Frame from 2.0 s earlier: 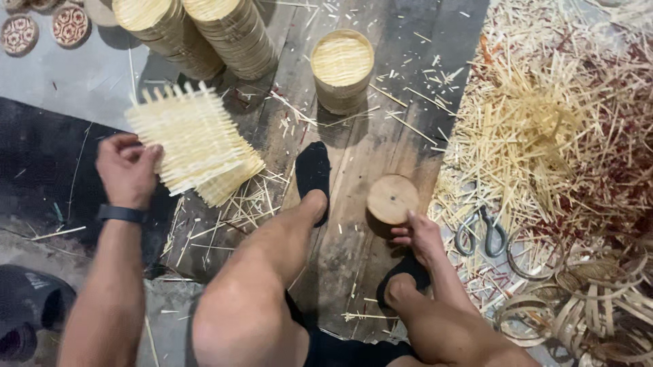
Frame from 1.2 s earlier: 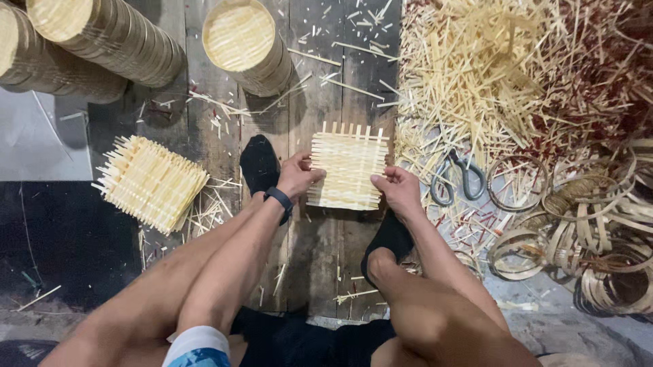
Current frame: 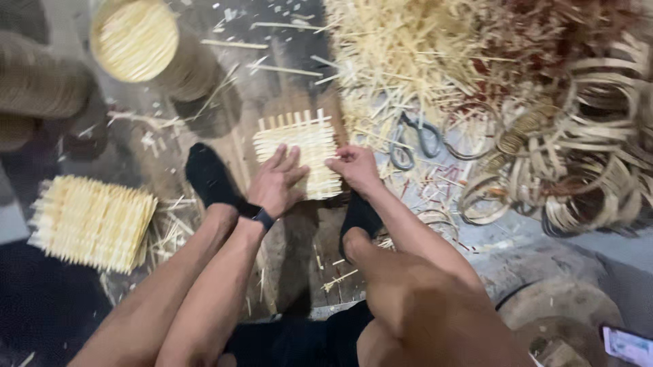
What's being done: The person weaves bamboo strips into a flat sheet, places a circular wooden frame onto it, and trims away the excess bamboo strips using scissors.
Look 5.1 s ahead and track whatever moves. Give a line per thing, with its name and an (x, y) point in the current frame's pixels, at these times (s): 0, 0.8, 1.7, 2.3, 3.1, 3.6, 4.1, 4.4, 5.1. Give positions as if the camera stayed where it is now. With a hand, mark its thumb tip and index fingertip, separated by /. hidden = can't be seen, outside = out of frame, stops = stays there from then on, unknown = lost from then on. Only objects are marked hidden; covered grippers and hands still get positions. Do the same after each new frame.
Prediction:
woven bamboo sheet: (297, 158) (293, 159) (278, 171) stops
thin bamboo ring: (472, 131) (470, 142) (341, 239) (317, 226) (293, 185) (277, 156) (291, 159) (295, 165) (294, 160)
left hand: (298, 200)/(306, 170) (294, 202)/(303, 171) (307, 157)/(328, 140) (268, 128)/(287, 166) (260, 125)/(256, 146) (231, 123)/(238, 141) (259, 142)/(256, 143) (269, 163)/(262, 155) (270, 160)/(263, 158)
right hand: (331, 161)/(335, 158) (453, 158)/(453, 159) (326, 183)/(335, 168) (294, 181)/(296, 175) (311, 130)/(327, 156) (324, 144)/(314, 138) (323, 145)/(324, 146) (326, 149)/(329, 144) (326, 146)/(326, 140)

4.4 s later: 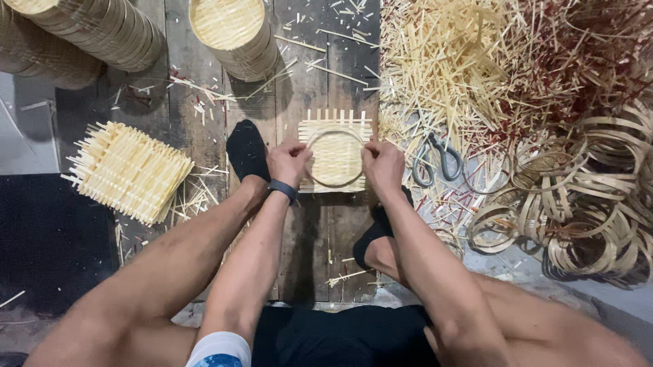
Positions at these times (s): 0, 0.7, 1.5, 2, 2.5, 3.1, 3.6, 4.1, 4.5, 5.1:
woven bamboo sheet: (335, 153) (335, 153) (335, 153) (335, 153) (342, 153) (338, 154) (339, 146) (355, 160) (361, 126) (363, 121)
round wooden mold with handle: hidden hidden hidden hidden hidden hidden (332, 152) (339, 161) (337, 141) (342, 138)
thin bamboo ring: (336, 158) (334, 154) (332, 155) (333, 163) (341, 163) (337, 164) (331, 147) (337, 160) (335, 140) (341, 137)
gray metal scissors: (434, 149) (434, 149) (434, 149) (434, 149) (434, 149) (434, 149) (434, 149) (434, 158) (423, 175) (428, 161)
left hand: (308, 153)/(303, 145) (307, 152)/(301, 149) (305, 154)/(300, 150) (311, 153)/(304, 146) (340, 134)/(340, 132) (335, 132)/(332, 138) (330, 138)/(326, 119) (334, 179)/(335, 155) (355, 155)/(345, 124) (347, 157)/(338, 124)
right hand: (366, 150)/(369, 146) (364, 148)/(365, 144) (360, 152)/(365, 148) (361, 150)/(362, 160) (326, 186)/(326, 199) (355, 143)/(361, 154) (471, 97)/(480, 108) (425, 183)/(446, 168) (422, 189)/(421, 180) (409, 179)/(423, 183)

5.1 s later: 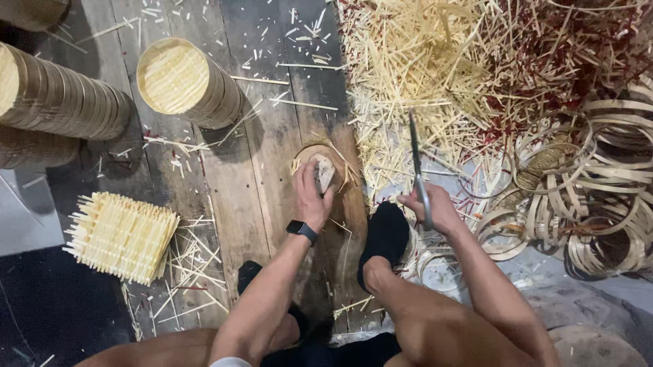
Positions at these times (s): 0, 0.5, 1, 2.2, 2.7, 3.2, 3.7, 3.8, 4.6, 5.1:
round wooden mold with handle: (321, 171) (333, 173) (334, 177) (331, 180) stops
thin bamboo ring: (320, 170) (331, 172) (332, 176) (330, 182) stops
gray metal scissors: (419, 176) (382, 180) (381, 169) (382, 167) (375, 167) stops
left hand: (331, 188)/(313, 159) (335, 193)/(328, 162) (330, 195)/(333, 165) (346, 192)/(319, 162) (343, 194)/(334, 157) (335, 195)/(328, 165) (333, 199)/(333, 168) (339, 197)/(312, 165) (338, 200)/(332, 162) (332, 205)/(347, 175)
right hand: (401, 200)/(418, 201) (388, 197)/(404, 180) (395, 177)/(409, 172) (392, 179)/(410, 167) (388, 180)/(409, 166) (385, 177)/(405, 169) (392, 175)/(402, 166) (396, 176)/(409, 169) (387, 174)/(401, 167) (392, 176)/(406, 173)

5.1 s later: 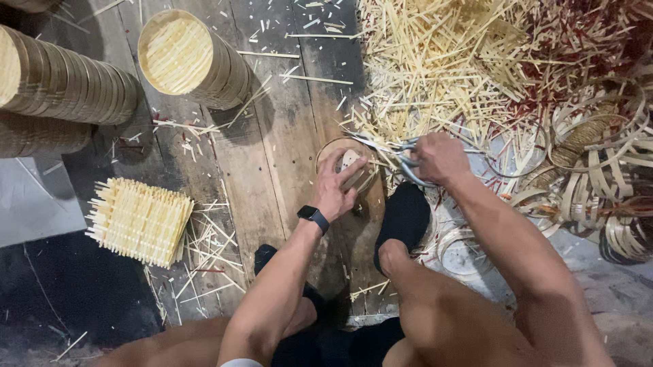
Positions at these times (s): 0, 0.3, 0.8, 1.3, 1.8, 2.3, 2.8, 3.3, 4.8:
woven bamboo sheet: hidden hidden hidden hidden hidden hidden hidden (330, 171) (176, 58)
round wooden mold with handle: (347, 165) (349, 170) (359, 174) (359, 174) (354, 177) (355, 166) (367, 173) (396, 171) (377, 180)
thin bamboo ring: (347, 166) (349, 170) (359, 172) (356, 171) (354, 177) (355, 166) (360, 169) (330, 171) (176, 58)
gray metal scissors: (393, 150) (439, 121) stops
left hand: (349, 189)/(364, 158) (343, 161)/(328, 142) (354, 140)/(347, 142) (329, 150)/(327, 155) (333, 177)/(331, 173) (343, 184)/(347, 183) (350, 178)/(345, 164) (305, 147)/(305, 153) (227, 107)/(217, 89)
right hand: (413, 159)/(428, 156) (434, 146)/(461, 134) (378, 160)/(381, 161) (381, 167)/(384, 171) (381, 179)/(383, 180) (373, 184)/(379, 186) (368, 179)/(381, 169) (409, 172)/(400, 172) (385, 186)/(383, 165)

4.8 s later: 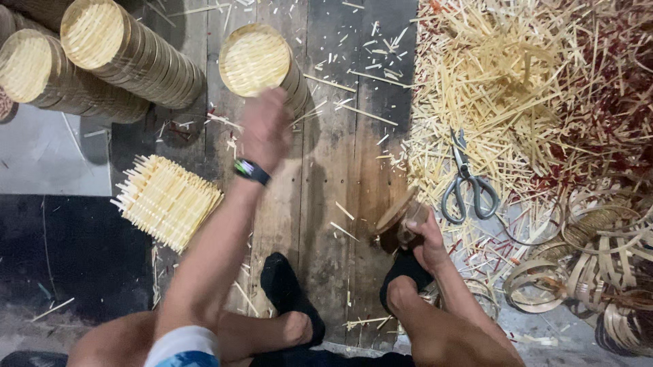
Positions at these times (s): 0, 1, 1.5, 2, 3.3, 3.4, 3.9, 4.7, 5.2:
round wooden mold with handle: (402, 214) (371, 189) (371, 189) hidden hidden hidden hidden hidden hidden
woven bamboo sheet: (169, 202) (166, 196) (239, 165) (349, 188) (368, 189) stops
thin bamboo ring: (533, 216) (533, 216) (533, 216) (533, 216) (533, 216) (533, 216) (533, 216) (533, 216) (532, 231)
left hand: (288, 114)/(285, 96) (202, 204)/(187, 188) (259, 197)/(254, 180) (348, 215)/(356, 203) (340, 195)/(333, 188) (340, 195)/(333, 187) (338, 196)/(328, 187) (337, 196)/(328, 187) (328, 189)/(307, 175)
right hand: (411, 221)/(410, 201) (393, 218)/(393, 216) (395, 218)/(393, 216) (422, 203)/(407, 205) (386, 198)/(395, 192) (386, 199)/(394, 194) (386, 200)/(394, 194) (385, 200)/(393, 196) (508, 235)/(518, 233)

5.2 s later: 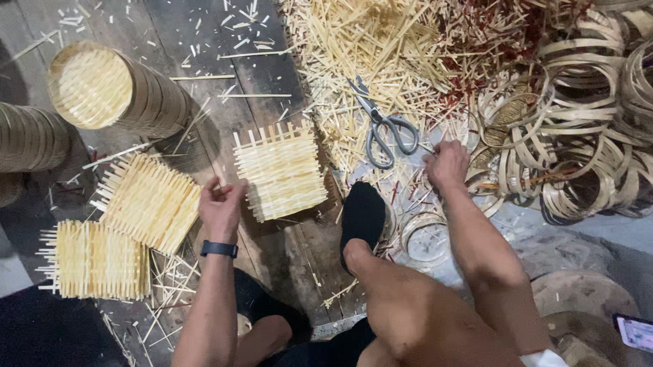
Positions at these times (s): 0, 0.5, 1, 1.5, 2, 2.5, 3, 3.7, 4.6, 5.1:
thin bamboo ring: (449, 143) (436, 192) (352, 240) (300, 259) (258, 197) (257, 187) (283, 173) (283, 172) (283, 173) (283, 168)
left hand: (242, 183)/(218, 178) (337, 175)/(335, 161) (303, 194)/(322, 175) (226, 169)/(255, 217) (196, 169)/(214, 177) (197, 159)/(211, 173) (253, 174)/(250, 170) (254, 173)/(247, 170) (255, 176)/(248, 175) (282, 144)/(279, 134)
right hand: (431, 155)/(438, 150) (410, 166)/(413, 164) (316, 211)/(319, 198) (266, 240)/(258, 233) (285, 143)/(282, 167) (293, 155)/(288, 172) (310, 159)/(313, 151) (309, 159)/(313, 154) (311, 161)/(316, 156) (289, 193)/(295, 207)

